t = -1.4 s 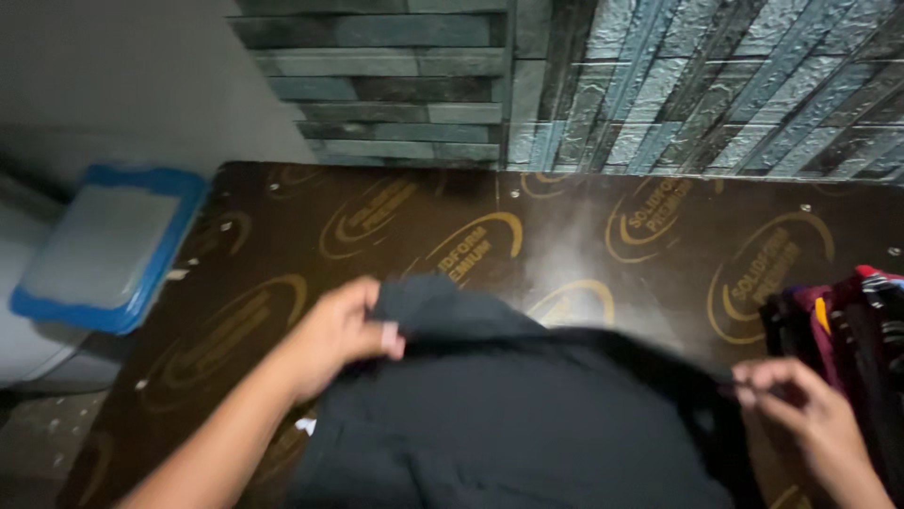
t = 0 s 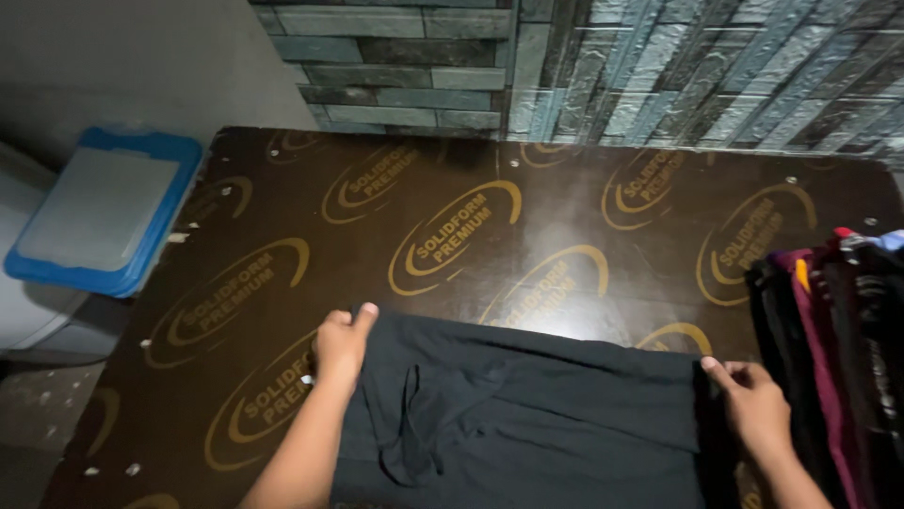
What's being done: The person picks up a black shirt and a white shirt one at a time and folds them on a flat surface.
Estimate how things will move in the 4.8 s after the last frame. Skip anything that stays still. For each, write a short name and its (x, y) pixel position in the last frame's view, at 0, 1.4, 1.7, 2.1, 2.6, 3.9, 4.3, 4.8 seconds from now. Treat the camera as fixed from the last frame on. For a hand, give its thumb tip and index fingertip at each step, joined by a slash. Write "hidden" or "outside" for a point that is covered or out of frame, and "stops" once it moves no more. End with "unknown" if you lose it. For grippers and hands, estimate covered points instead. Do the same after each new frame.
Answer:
black printed T-shirt: (530, 417) (513, 388) (511, 382) (501, 385) (506, 384) (505, 392) (579, 393) (504, 371)
left hand: (369, 313)/(357, 331) (343, 287)/(334, 269) (379, 400)/(364, 419) (362, 394)/(349, 396) (338, 447)/(369, 416) (431, 396)/(423, 353) (466, 387)/(465, 357) (440, 374)/(444, 362)
right hand: (710, 363)/(728, 374) (690, 316)/(716, 313) (483, 443)/(486, 390) (479, 404)/(478, 387) (499, 452)/(457, 422) (659, 386)/(691, 396) (770, 349)/(779, 332) (487, 426)/(477, 392)

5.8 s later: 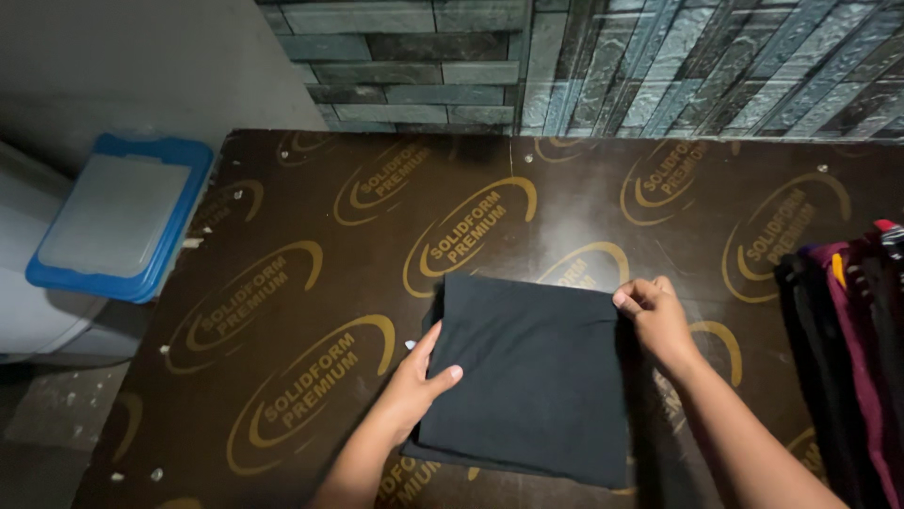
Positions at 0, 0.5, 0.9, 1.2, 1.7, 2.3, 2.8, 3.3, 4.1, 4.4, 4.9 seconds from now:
black printed T-shirt: (525, 379) (524, 382) (517, 380) (541, 297) (533, 333) (535, 351) (534, 347) (532, 352) (519, 351) (519, 351) (527, 364)
left hand: (461, 374)/(443, 325) (459, 423)/(444, 349) (484, 414)/(491, 386) (471, 304)/(506, 306) (435, 386)/(436, 380) (439, 442)/(429, 440) (449, 382)/(437, 387) (448, 363)/(439, 368) (480, 355)/(479, 329) (445, 359)/(426, 320) (460, 365)/(476, 373)
right hand: (613, 297)/(615, 299) (596, 374)/(627, 377) (579, 350)/(588, 347) (561, 315)/(550, 275) (553, 464)/(550, 432) (641, 419)/(654, 403) (624, 372)/(639, 373) (479, 298)/(500, 292) (496, 334)/(503, 302) (569, 355)/(592, 311) (603, 390)/(590, 385)

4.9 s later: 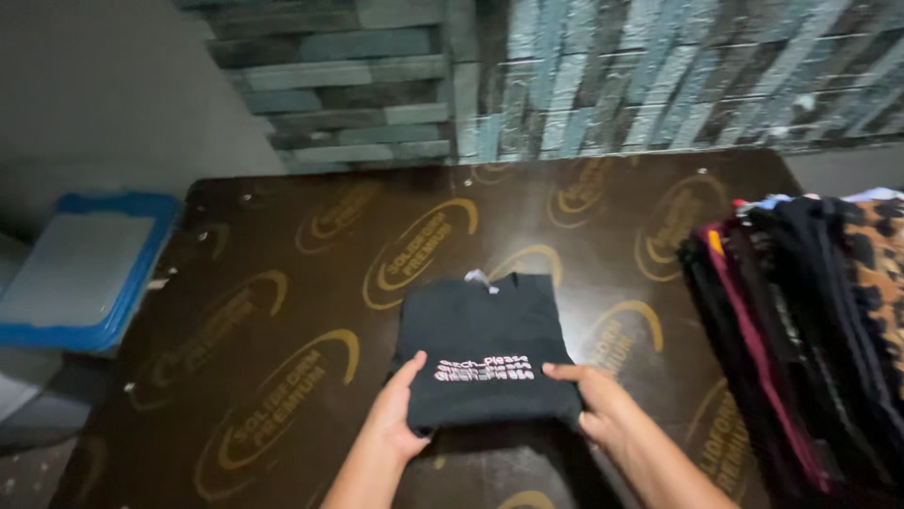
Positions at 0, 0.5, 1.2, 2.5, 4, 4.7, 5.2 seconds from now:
black printed T-shirt: (483, 353) outside outside hidden hidden hidden hidden
grayish-white printed T-shirt: hidden hidden hidden outside outside (541, 404) (576, 388)
left hand: (424, 358)/(440, 365) (851, 136)/(867, 147) outside/(876, 353) outside outside (395, 425)/(406, 380) (517, 384)/(524, 374)
right hand: (549, 368)/(540, 368) outside outside outside outside (639, 330)/(628, 316) (576, 383)/(558, 344)

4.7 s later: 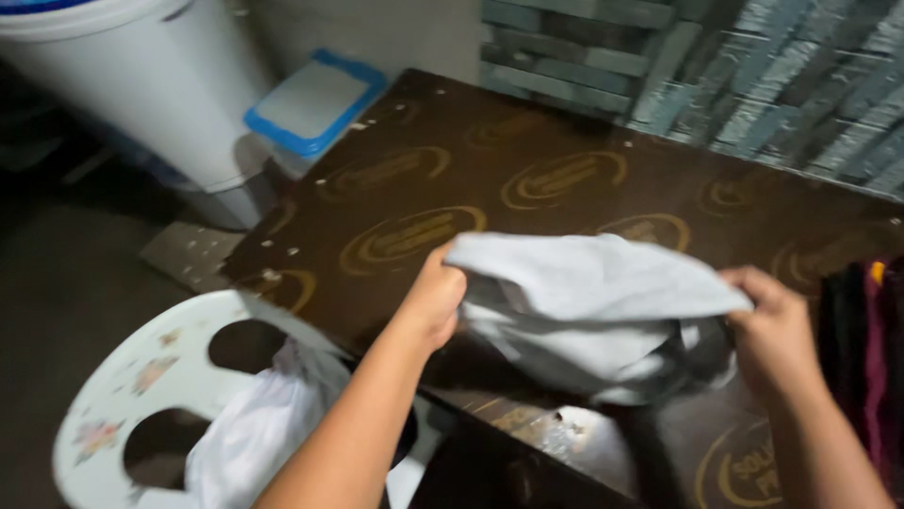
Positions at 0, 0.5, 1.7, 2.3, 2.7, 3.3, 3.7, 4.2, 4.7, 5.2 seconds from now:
grayish-white printed T-shirt: (600, 311) (632, 333) (565, 307) (579, 310) (583, 308) (541, 315) (594, 301) (582, 321) (615, 271) (538, 297)
left hand: (474, 269)/(497, 241) (583, 296)/(592, 292) (530, 238)/(540, 229) (585, 278)/(584, 261) (589, 263)/(599, 257) (557, 299)/(549, 275) (488, 183)/(497, 190) (528, 292)/(522, 274) (443, 149)/(446, 152) (435, 234)/(432, 235)
right hand: (720, 308)/(714, 293) (631, 341)/(630, 300) (671, 305)/(671, 293) (669, 274)/(666, 271) (656, 293)/(654, 264) (579, 351)/(601, 369) (715, 323)/(702, 317) (607, 383)/(633, 365) (853, 309)/(842, 312) (709, 352)/(706, 376)

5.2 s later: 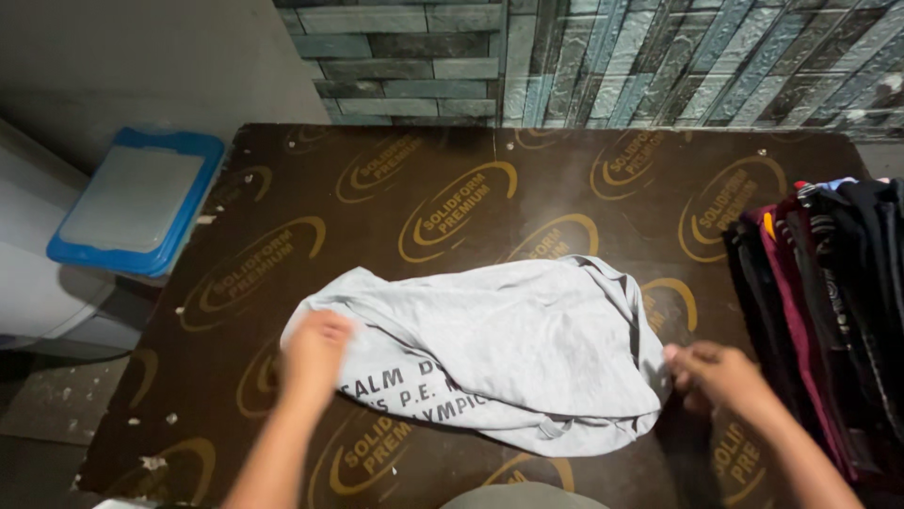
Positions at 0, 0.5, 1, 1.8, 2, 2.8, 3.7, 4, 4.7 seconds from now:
grayish-white printed T-shirt: (487, 353) (499, 347) (503, 350) (503, 349) (493, 349) (491, 325) (481, 344) (497, 380) (530, 208)
left hand: (351, 329)/(349, 329) (435, 325)/(429, 337) (434, 290)/(435, 293) (430, 280)/(431, 246) (360, 264)/(357, 254) (286, 284)/(304, 275) (284, 387)/(303, 390) (217, 382)/(256, 370) (220, 199)/(245, 200)
right hand: (670, 350)/(674, 371) (669, 345)/(679, 352) (685, 321)/(688, 322) (680, 309)/(681, 295) (589, 396)/(579, 388) (719, 328)/(693, 315) (693, 378)/(684, 378) (787, 345)/(769, 339) unknown

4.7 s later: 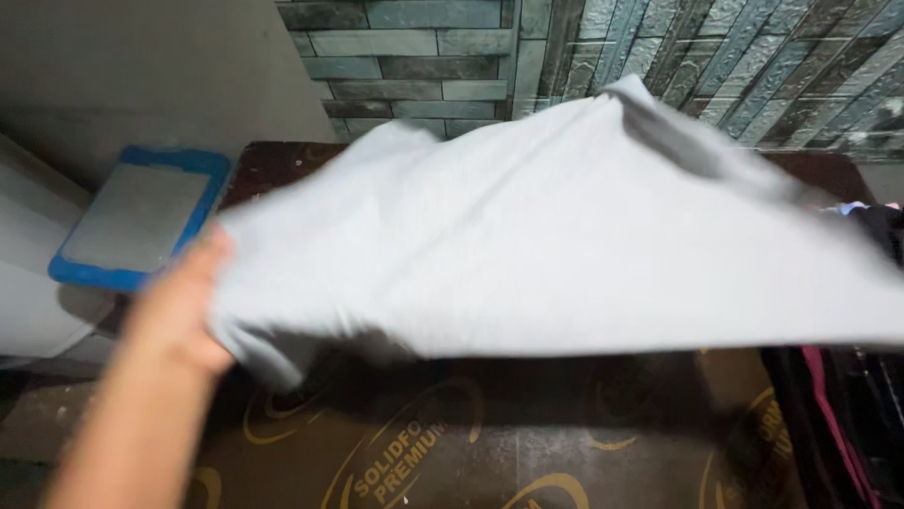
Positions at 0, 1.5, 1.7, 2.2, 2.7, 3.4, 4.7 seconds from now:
grayish-white printed T-shirt: (537, 240) (479, 302) (490, 297) (501, 292) (502, 305) (514, 262) (513, 320)
left hand: (221, 239)/(246, 237) (365, 248)/(355, 236) (390, 214)/(374, 202) (397, 217)/(372, 202) (390, 223)/(374, 211) (353, 145)/(355, 141) (341, 434)/(314, 433)

